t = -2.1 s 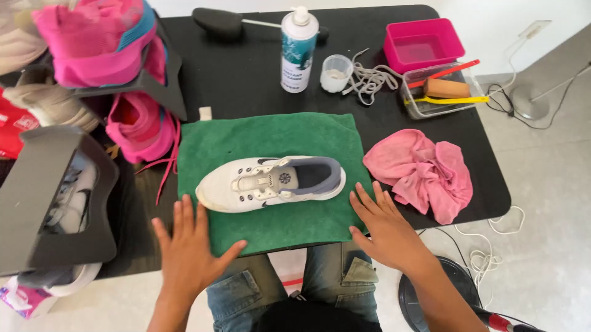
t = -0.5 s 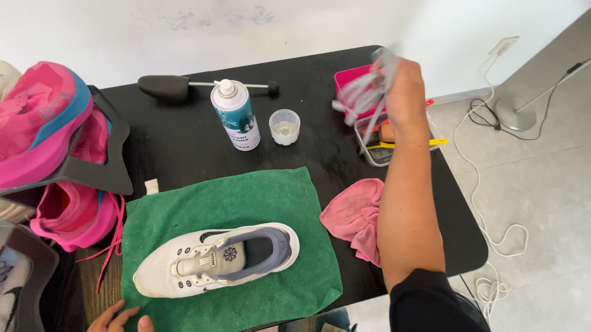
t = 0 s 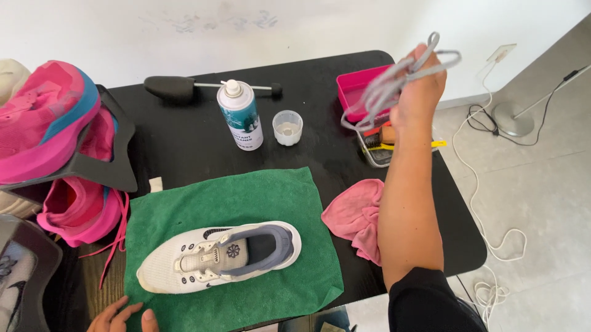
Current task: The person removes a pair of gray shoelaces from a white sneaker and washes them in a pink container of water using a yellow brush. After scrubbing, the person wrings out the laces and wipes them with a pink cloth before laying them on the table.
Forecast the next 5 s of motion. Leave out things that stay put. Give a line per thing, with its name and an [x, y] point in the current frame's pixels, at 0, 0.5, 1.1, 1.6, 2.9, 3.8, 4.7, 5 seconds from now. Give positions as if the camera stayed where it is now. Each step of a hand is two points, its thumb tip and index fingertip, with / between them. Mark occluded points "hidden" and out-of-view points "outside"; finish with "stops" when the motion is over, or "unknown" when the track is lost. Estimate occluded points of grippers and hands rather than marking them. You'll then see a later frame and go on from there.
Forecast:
gray shoelace: [392, 83] [412, 73] [408, 80] [418, 66] [425, 101] [423, 119] [398, 124] [416, 95]
left hand: [146, 311]/[139, 303] [183, 266]/[176, 250] [395, 81]/[399, 64] [418, 23]/[417, 29] [355, 127]/[354, 127] [384, 118]/[382, 120] [394, 129]/[388, 127] [412, 87]/[413, 90]
right hand: [420, 47]/[413, 73] [414, 54]/[414, 56] [399, 69]/[413, 63] [425, 60]/[433, 60] [434, 78]/[441, 76] [430, 110]/[432, 98] [399, 120]/[400, 108] [417, 86]/[420, 77]

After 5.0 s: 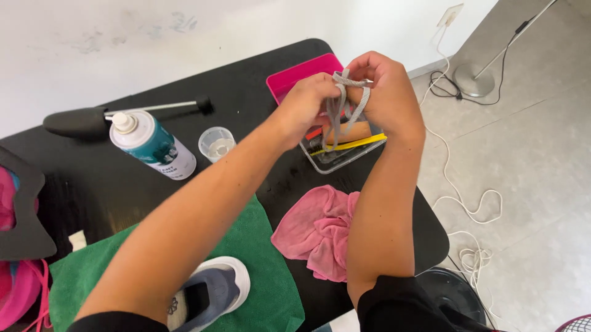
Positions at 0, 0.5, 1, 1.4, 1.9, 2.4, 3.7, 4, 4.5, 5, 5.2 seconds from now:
gray shoelace: [344, 100] [344, 111] [335, 52] [370, 54] [355, 68] [336, 96] [340, 132] [344, 156] [340, 140] [335, 122] [344, 87]
left hand: [338, 91]/[340, 94] [360, 92]/[359, 96] outside/[326, 19] outside/[358, 37] [361, 103]/[371, 74] [320, 59]/[348, 89] [347, 132]/[335, 128] [335, 151]/[342, 143] [323, 153]/[326, 157] [334, 130]/[341, 128] [343, 90]/[356, 81]
right hand: [345, 88]/[345, 78] [358, 89]/[364, 79] [379, 71]/[352, 63] [409, 18]/[346, 29] [366, 44]/[360, 60] [360, 45]/[353, 59] [337, 106]/[351, 94] [340, 98]/[346, 95] [342, 97]/[346, 96] [342, 83]/[346, 92] [382, 51]/[338, 86]

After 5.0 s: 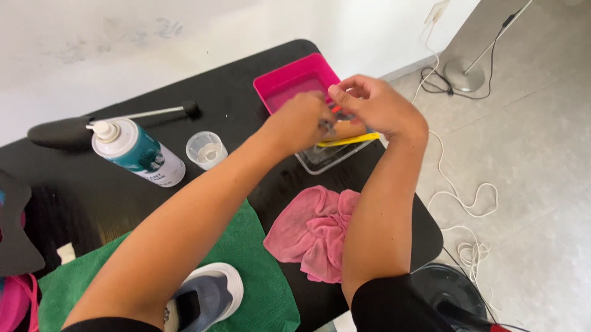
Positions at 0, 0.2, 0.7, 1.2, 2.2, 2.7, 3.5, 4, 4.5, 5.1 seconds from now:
gray shoelace: [326, 122] [332, 86] [335, 55] [341, 100] [330, 91] [349, 90] [329, 117] [319, 130] [319, 126] [324, 130]
left hand: [326, 130]/[332, 127] [331, 89]/[344, 80] [334, 56]/[340, 35] [337, 104]/[345, 90] [312, 139]/[306, 144] outside outside [287, 303]/[318, 315] [300, 295]/[324, 315] [296, 281]/[327, 316]
right hand: [330, 82]/[335, 91] [368, 48]/[327, 85] [379, 39]/[317, 76] [348, 42]/[343, 92] [303, 83]/[331, 97] [358, 57]/[345, 101] [326, 97]/[332, 132] [319, 112]/[308, 131] [299, 125]/[297, 120] [335, 100]/[332, 136]

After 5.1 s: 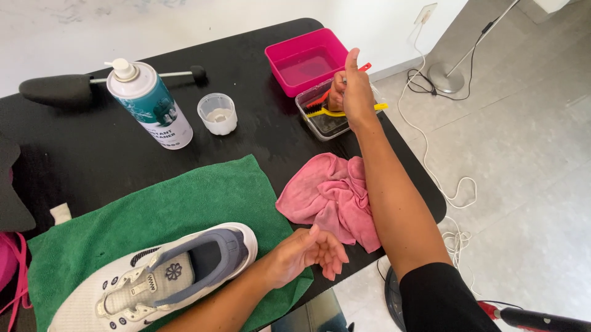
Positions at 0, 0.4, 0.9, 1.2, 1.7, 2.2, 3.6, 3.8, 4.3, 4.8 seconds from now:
right hand: [357, 51]/[349, 92] [337, 59]/[332, 90] [335, 84]/[338, 64] [326, 67]/[328, 74] [347, 45]/[348, 86] [325, 74]/[326, 69] [333, 67]/[326, 81] [327, 86]/[327, 67] [329, 64]/[329, 74] [359, 45]/[352, 85]

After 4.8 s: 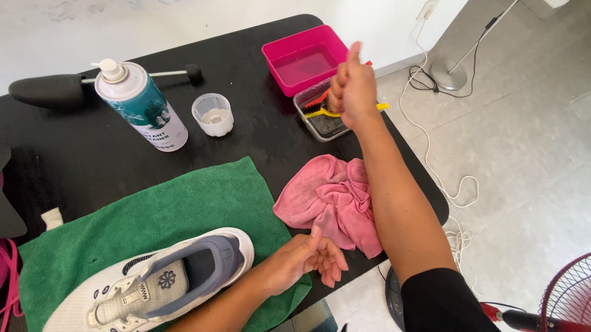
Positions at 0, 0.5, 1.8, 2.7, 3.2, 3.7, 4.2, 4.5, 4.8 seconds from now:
gray shoelace: hidden hidden [269, 171] outside outside outside outside outside outside
left hand: [316, 225]/[344, 270] [319, 227]/[344, 269] [349, 287]/[346, 295] outside outside unknown
right hand: [360, 44]/[352, 86] [344, 59]/[336, 93] [289, 111]/[282, 102] outside outside/[378, 327] [471, 307]/[466, 237] [547, 254]/[553, 191] [552, 289]/[554, 249] outside

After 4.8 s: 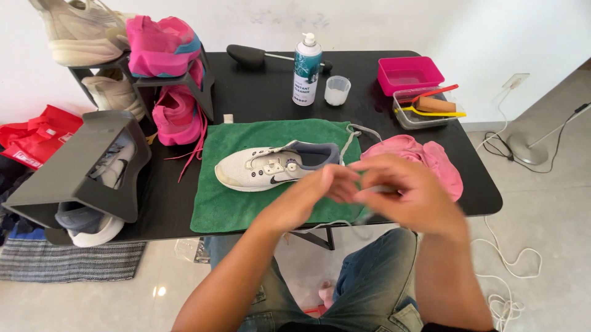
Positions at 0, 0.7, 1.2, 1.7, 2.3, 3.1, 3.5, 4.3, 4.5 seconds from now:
gray shoelace: [356, 198] [348, 180] [352, 172] [372, 170] [393, 174] [385, 209] [378, 209] [366, 196] [368, 183]
pink cloth: [417, 159] [417, 159] [426, 164] [432, 167] [407, 166] [422, 186] [420, 183] stops
left hand: [330, 172]/[355, 184] [367, 152]/[367, 137] [358, 164]/[370, 149] [384, 159]/[401, 148] [392, 183]/[414, 137] [390, 175]/[396, 177] [394, 166]/[393, 166] [380, 171]/[377, 182] [371, 164]/[368, 177]
right hand: [362, 195]/[356, 167] [385, 176]/[384, 166] [403, 155]/[402, 161] [477, 158]/[470, 162] [428, 161]/[423, 164] [408, 161]/[395, 169] [405, 161]/[393, 190] [383, 182]/[383, 199] [381, 189]/[384, 204]

